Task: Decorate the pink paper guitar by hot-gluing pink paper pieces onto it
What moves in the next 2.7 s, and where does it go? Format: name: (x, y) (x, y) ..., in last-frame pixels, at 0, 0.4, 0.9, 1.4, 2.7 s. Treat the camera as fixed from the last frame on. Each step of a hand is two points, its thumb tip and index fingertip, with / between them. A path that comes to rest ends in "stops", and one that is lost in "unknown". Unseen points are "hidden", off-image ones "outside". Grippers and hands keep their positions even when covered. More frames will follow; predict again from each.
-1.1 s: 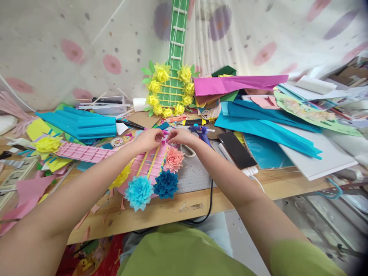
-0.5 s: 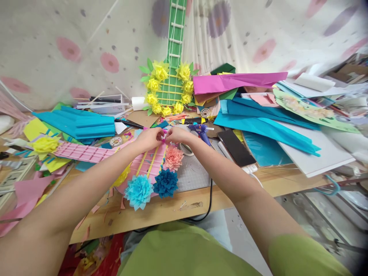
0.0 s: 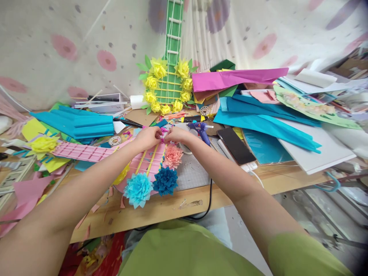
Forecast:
pink paper guitar with flowers: (143, 162) (143, 162) (143, 162) (143, 162) (131, 159)
left hand: (159, 140)/(161, 136) (159, 141)/(161, 137) (159, 141)/(161, 137) (150, 129)/(152, 124) (105, 147)/(113, 145)
right hand: (164, 143)/(167, 142) (165, 143)/(167, 140) (166, 137)/(171, 137) (173, 128)/(173, 128) (157, 136)/(165, 141)

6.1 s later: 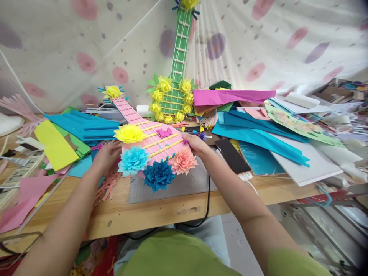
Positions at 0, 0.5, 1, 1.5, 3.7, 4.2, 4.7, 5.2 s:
pink paper guitar with flowers: (154, 142) (152, 152) (155, 152) (155, 152) (155, 152) (152, 150) stops
right hand: (179, 136)/(177, 139) (174, 142)/(172, 146) unknown

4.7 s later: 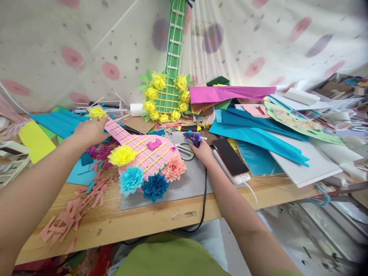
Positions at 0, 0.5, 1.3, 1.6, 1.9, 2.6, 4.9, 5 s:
left hand: (109, 130)/(108, 119) (109, 122)/(104, 124) (106, 138)/(113, 124) (109, 141)/(119, 126) (111, 141)/(116, 125) (109, 140)/(113, 123) (96, 162)/(105, 148) (95, 165)/(102, 149)
right hand: (190, 144)/(194, 141) (235, 156)/(226, 148) (245, 161)/(236, 155) (238, 161)/(228, 149) (244, 163)/(234, 152) (248, 162)/(239, 154) unknown

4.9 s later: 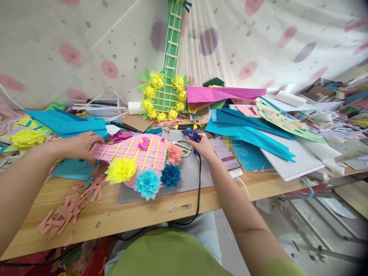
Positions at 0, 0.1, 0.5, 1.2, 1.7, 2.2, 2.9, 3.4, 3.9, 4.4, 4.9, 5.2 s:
blue hot glue gun: hidden (192, 136) (191, 135) (192, 132) (188, 133) (188, 132) (188, 133) (188, 133) (188, 133) (186, 134) stops
magenta paper bow piece: (144, 143) (144, 143) (144, 143) (144, 143) (144, 143) (136, 151) (137, 148) stops
left hand: (94, 157)/(103, 145) (93, 161)/(101, 146) (91, 165)/(98, 152) (140, 131)/(139, 133) (139, 138)/(137, 138) (144, 143)/(140, 140) (139, 139)/(139, 140) (140, 141)/(140, 139) (140, 138)/(137, 141) (142, 141)/(139, 140) (139, 140)/(137, 139) (137, 136)/(136, 135)

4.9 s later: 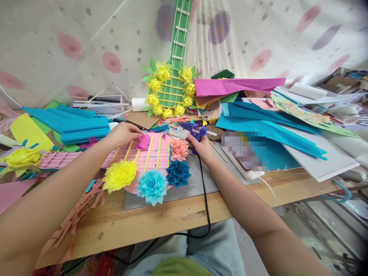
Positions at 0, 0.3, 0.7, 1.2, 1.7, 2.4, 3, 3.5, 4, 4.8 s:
blue hot glue gun: (195, 130) (193, 131) (200, 120) (165, 134) (164, 136) (164, 136) (164, 136) (167, 132) (204, 106) (203, 103)
left hand: (144, 137)/(142, 136) (142, 132)/(141, 131) (131, 131)/(130, 130) (141, 141)/(138, 141) (141, 141)/(137, 142) (141, 141)/(138, 143) (142, 141)/(139, 143) (144, 141)/(139, 143) (142, 133)/(140, 135) (163, 132)/(161, 133)
right hand: (187, 133)/(190, 136) (185, 134)/(186, 137) (190, 126)/(191, 129) (159, 143)/(160, 140) (158, 143)/(158, 140) (158, 144)/(158, 140) (158, 143)/(158, 140) (162, 138)/(162, 134) (195, 112)/(200, 120) (195, 108)/(198, 115)

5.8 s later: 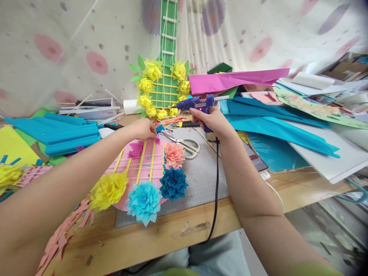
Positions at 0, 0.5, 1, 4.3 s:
blue hot glue gun: (198, 104) (197, 104) (196, 106) (190, 111)
left hand: (157, 139)/(156, 139) (161, 136)/(156, 140) (155, 141)/(160, 132) (156, 139)/(157, 124)
right hand: (188, 109)/(194, 117) (189, 109)/(194, 117) (187, 110)/(192, 118) (181, 114)/(187, 117)

